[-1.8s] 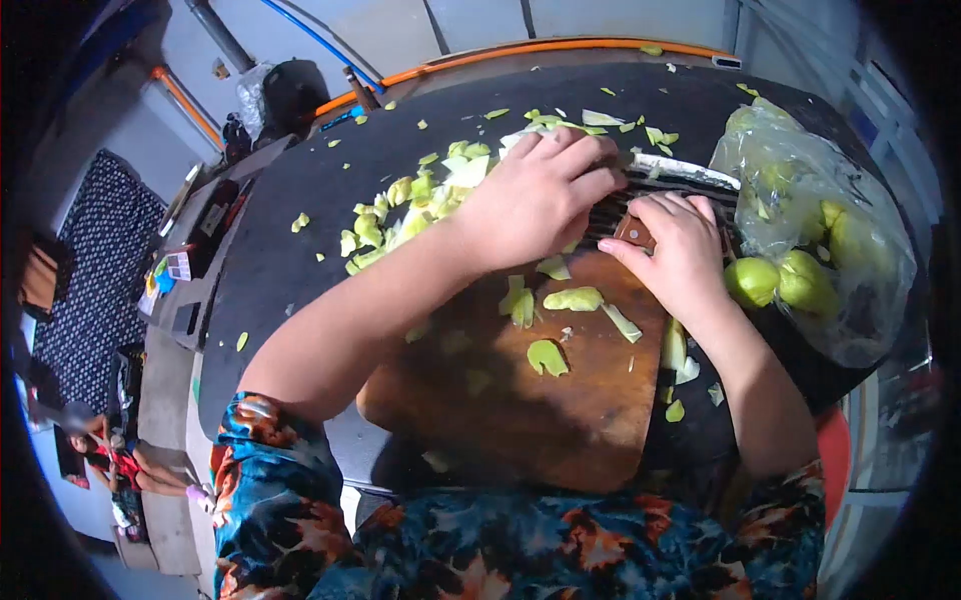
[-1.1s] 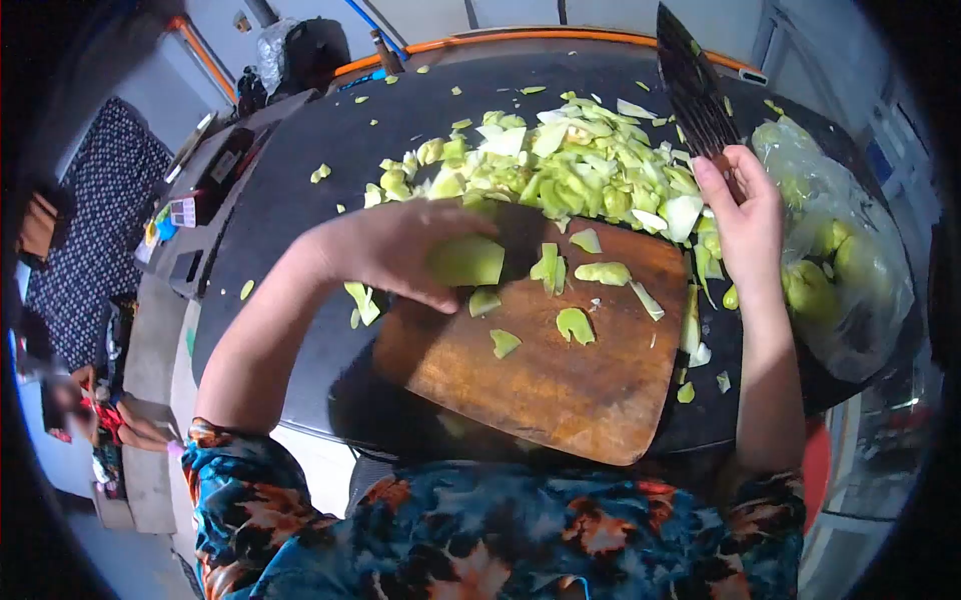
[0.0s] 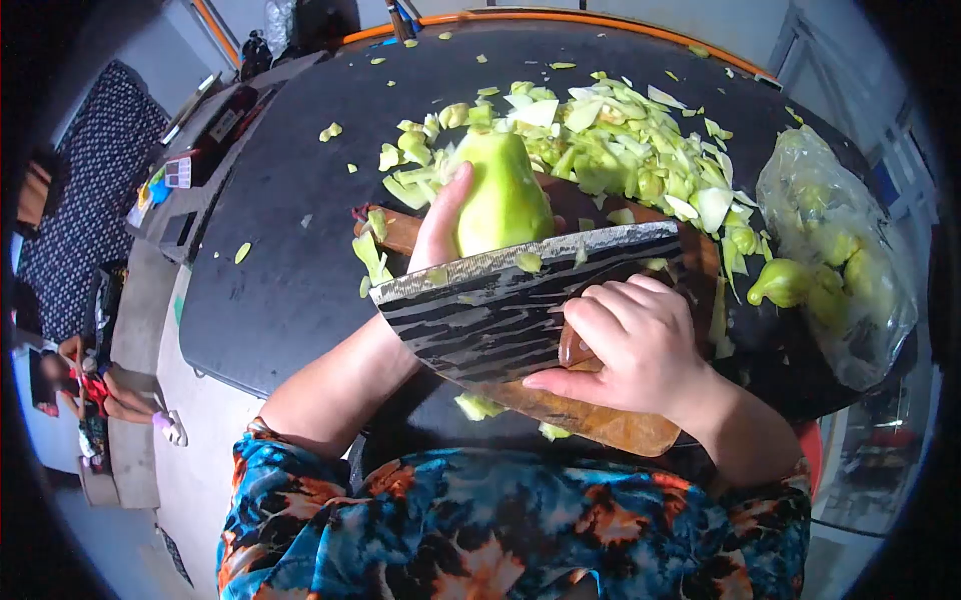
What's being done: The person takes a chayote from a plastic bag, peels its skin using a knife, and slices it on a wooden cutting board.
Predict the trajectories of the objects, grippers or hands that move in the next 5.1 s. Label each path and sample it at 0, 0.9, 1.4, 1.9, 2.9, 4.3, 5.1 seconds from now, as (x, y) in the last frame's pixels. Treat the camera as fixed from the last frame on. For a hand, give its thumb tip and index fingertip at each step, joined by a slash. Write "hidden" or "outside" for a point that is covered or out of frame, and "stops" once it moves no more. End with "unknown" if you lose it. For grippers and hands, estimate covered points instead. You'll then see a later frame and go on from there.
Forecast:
cleaver with wooden handle: (510, 304) (616, 177) (562, 231) (554, 245) (615, 166) (520, 300) (675, 131)
peeled chayote: (499, 198) (528, 240) (489, 222) (512, 188) (526, 248) (500, 198) (517, 251)
left hand: (462, 160)/(538, 177) (476, 189)/(545, 194) (445, 177)/(519, 176) (469, 182)/(543, 187) (481, 194)/(540, 197) (447, 171)/(543, 198) (468, 194)/(547, 213)
right hand: (532, 376)/(588, 339) (591, 241)/(645, 244) (587, 304)/(645, 283) (562, 317)/(625, 290) (603, 232)/(652, 233) (556, 375)/(615, 341) (681, 164)/(703, 193)

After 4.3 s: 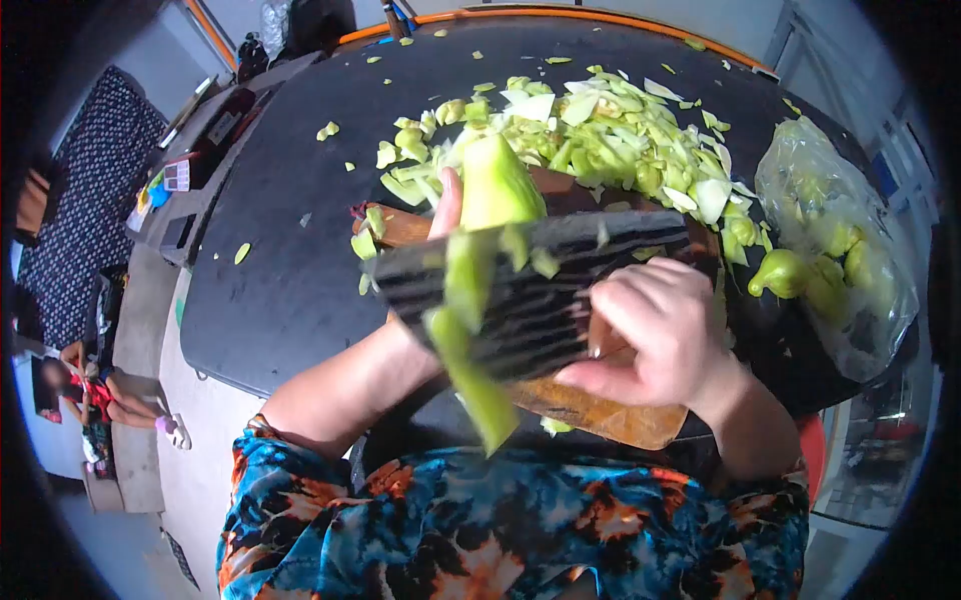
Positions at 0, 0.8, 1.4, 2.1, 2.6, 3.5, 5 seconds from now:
cleaver with wooden handle: (518, 292) (671, 122) (595, 167) (502, 308) (510, 305) (517, 304) (542, 266)
peeled chayote: (497, 192) (515, 244) (491, 230) (491, 216) (490, 209) (507, 202) (522, 191)
left hand: (443, 165)/(539, 191) (464, 188)/(544, 206) (422, 172)/(510, 181) (440, 167)/(521, 193) (440, 171)/(531, 196) (456, 173)/(555, 209) (465, 190)/(552, 203)
right hand: (555, 367)/(614, 332) (678, 155)/(700, 183) (603, 250)/(645, 251) (520, 378)/(568, 345) (531, 384)/(589, 340) (550, 387)/(609, 336) (569, 345)/(629, 316)

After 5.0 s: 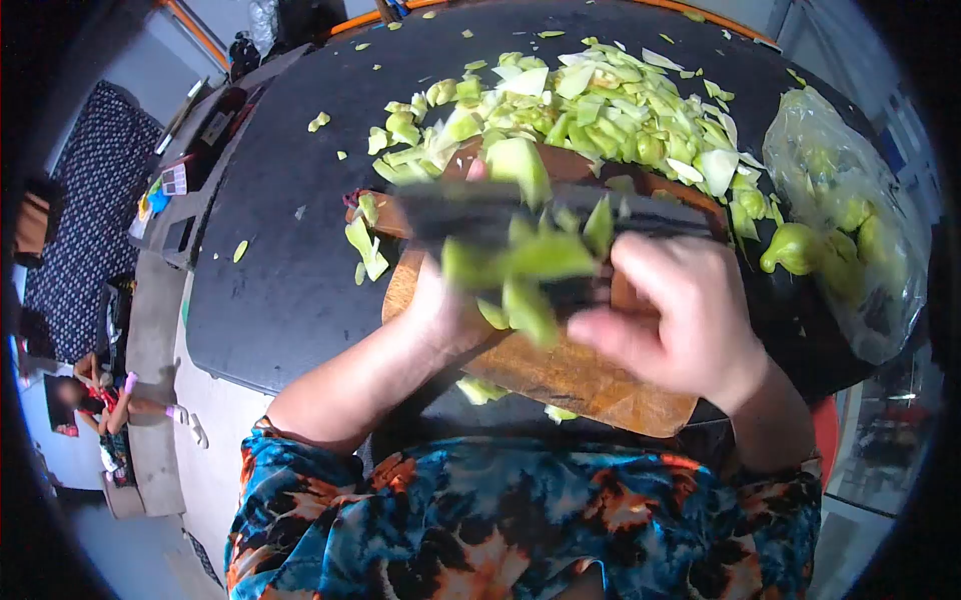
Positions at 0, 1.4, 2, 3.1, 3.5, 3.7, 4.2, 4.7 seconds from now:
cleaver with wooden handle: (533, 247) (602, 99) (615, 149) (670, 162) (689, 182) (657, 173) (620, 270) (612, 164)
peeled chayote: (514, 168) (558, 244) (569, 258) (583, 271) (583, 231) (573, 244) (447, 182) (366, 166)
left hand: (450, 171)/(545, 179) (560, 294)/(570, 195) (509, 181)/(489, 111) (546, 310)/(591, 227) (572, 272)/(569, 192) (558, 295)/(555, 198) (440, 179)/(443, 152) (326, 153)/(399, 144)
right hand: (565, 333)/(631, 299) (651, 166)/(684, 204) (615, 214)/(665, 198) (729, 210)/(752, 230) (760, 219)/(772, 265) (741, 199)/(757, 230) (711, 284)/(742, 313) (623, 130)/(647, 153)

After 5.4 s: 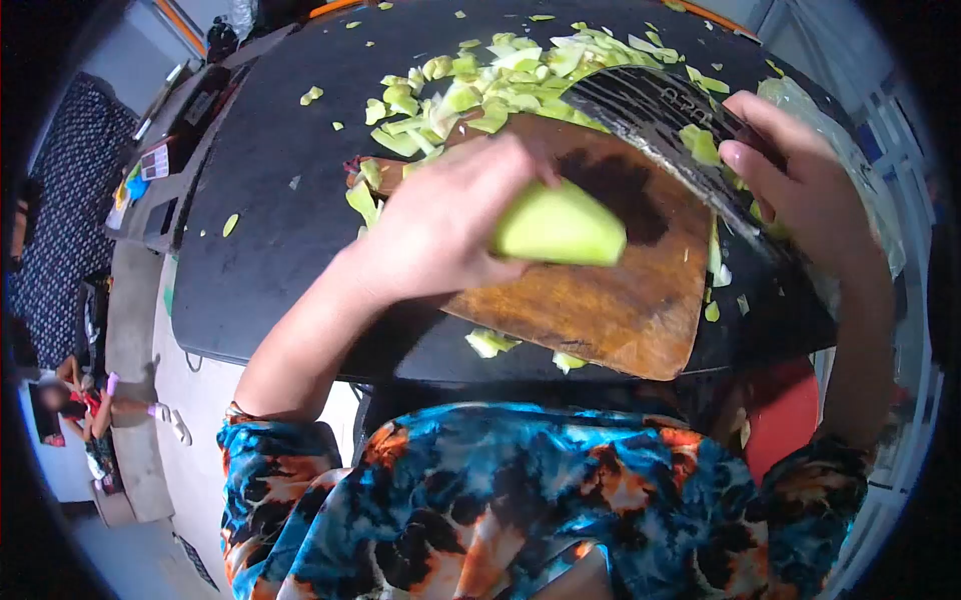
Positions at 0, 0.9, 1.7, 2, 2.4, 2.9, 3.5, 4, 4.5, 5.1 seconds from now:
cleaver with wooden handle: (668, 135) (564, 183) (586, 196) (590, 196) (672, 97) (737, 97) (736, 103) (710, 83) outside (641, 86)
peeled chayote: (553, 223) (579, 256) (579, 257) (584, 257) (594, 209) (568, 210) (536, 211) (468, 169) (443, 193) (461, 171)
left hand: (520, 256)/(541, 177) (531, 285)/(539, 234) (547, 284)/(551, 141) (572, 291)/(578, 175) (581, 244)/(560, 161) (585, 287)/(596, 221) (530, 240)/(541, 172) (455, 105)/(464, 74) (598, 33)/(620, 12) (481, 189)/(447, 133)
right hand: (726, 149)/(721, 121) (647, 224)/(635, 163) (621, 212)/(631, 195) (614, 229)/(599, 175) (718, 79)/(711, 103) (784, 106)/(768, 114) (780, 110)/(769, 122) (733, 79)/(736, 113) (645, 2)/(645, 17) (694, 62)/(681, 69)

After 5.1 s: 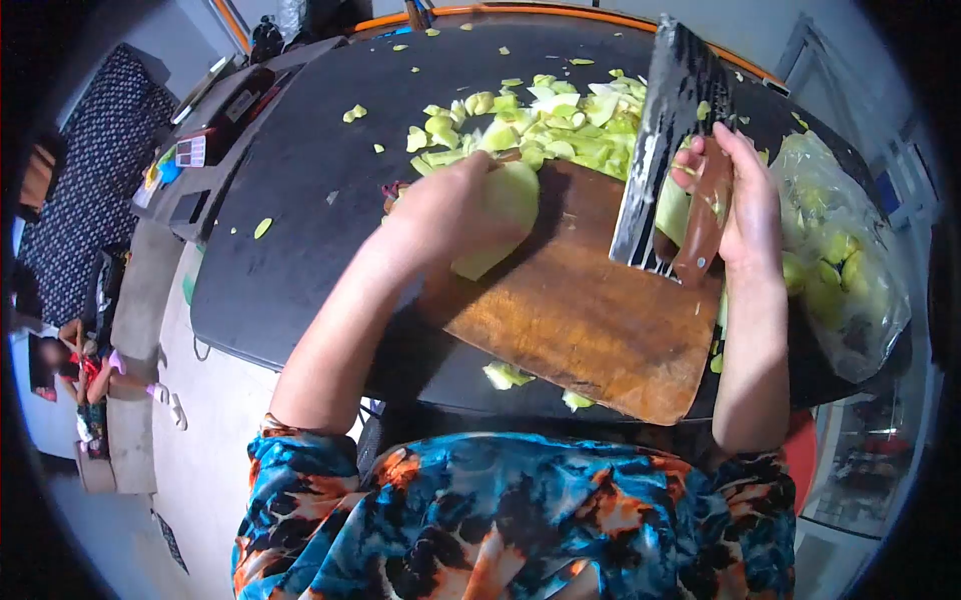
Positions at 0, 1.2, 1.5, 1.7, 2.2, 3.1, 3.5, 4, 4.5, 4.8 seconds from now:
cleaver with wooden handle: (671, 147) (608, 224) (615, 233) (624, 233) (636, 228) (628, 230) (562, 252) (534, 256) (654, 214) (667, 159)
peeled chayote: (499, 214) (503, 164) (509, 173) (506, 171) (498, 186) (496, 191) (464, 160) (451, 151) (483, 187) (529, 165)
left hand: (514, 231)/(487, 174) (435, 117)/(491, 100) (447, 115)/(503, 94) (460, 106)/(512, 95) (477, 113)/(526, 109) (474, 117)/(521, 115) (418, 117)/(464, 99) (410, 126)/(461, 106) (484, 121)/(530, 118) (467, 81)/(530, 91)
right hand: (721, 126)/(709, 133) (658, 233)/(643, 134) (676, 247)/(655, 146) (691, 239)/(661, 149) (710, 218)/(653, 142) (689, 207)/(634, 132) (610, 229)/(584, 155) (562, 255)/(559, 170) (735, 189)/(701, 109) (720, 150)/(681, 110)

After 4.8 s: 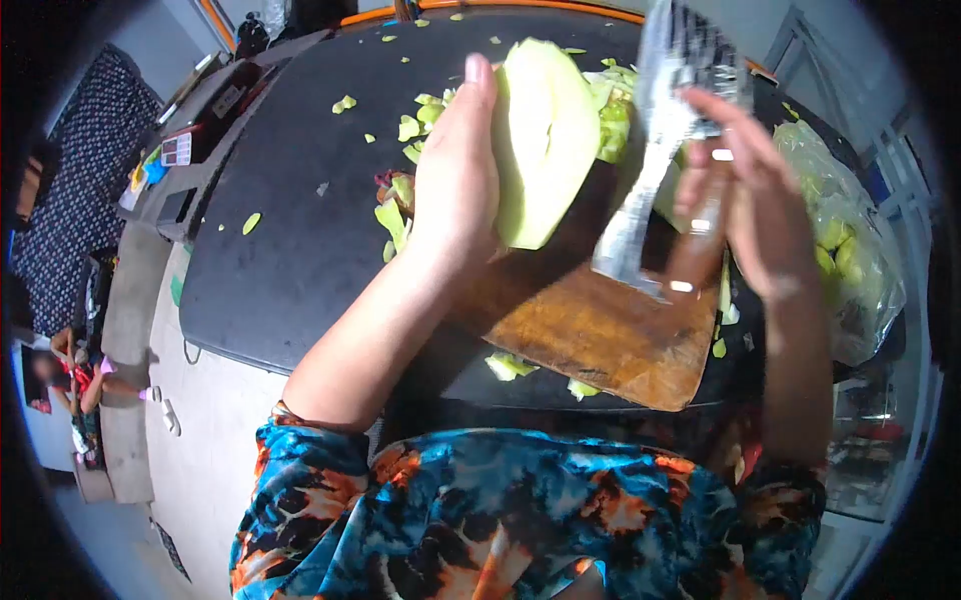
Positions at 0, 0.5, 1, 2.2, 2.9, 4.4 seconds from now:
cleaver with wooden handle: (671, 142) (581, 94) (466, 56) (598, 195) (609, 193) (622, 198)
peeled chayote: (542, 142) (633, 141) (693, 159) (694, 213) (708, 198) (733, 180)
left hand: (470, 61)/(533, 73) (595, 175)/(569, 107) (412, 68)/(427, 47) (545, 207)/(542, 174) (546, 216)/(553, 178) (575, 209)/(551, 203)
right hand: (725, 133)/(684, 95) (627, 152)/(589, 123) (736, 132)/(667, 120) (704, 168)/(672, 152) (731, 161)/(693, 138) (786, 165)/(743, 118)

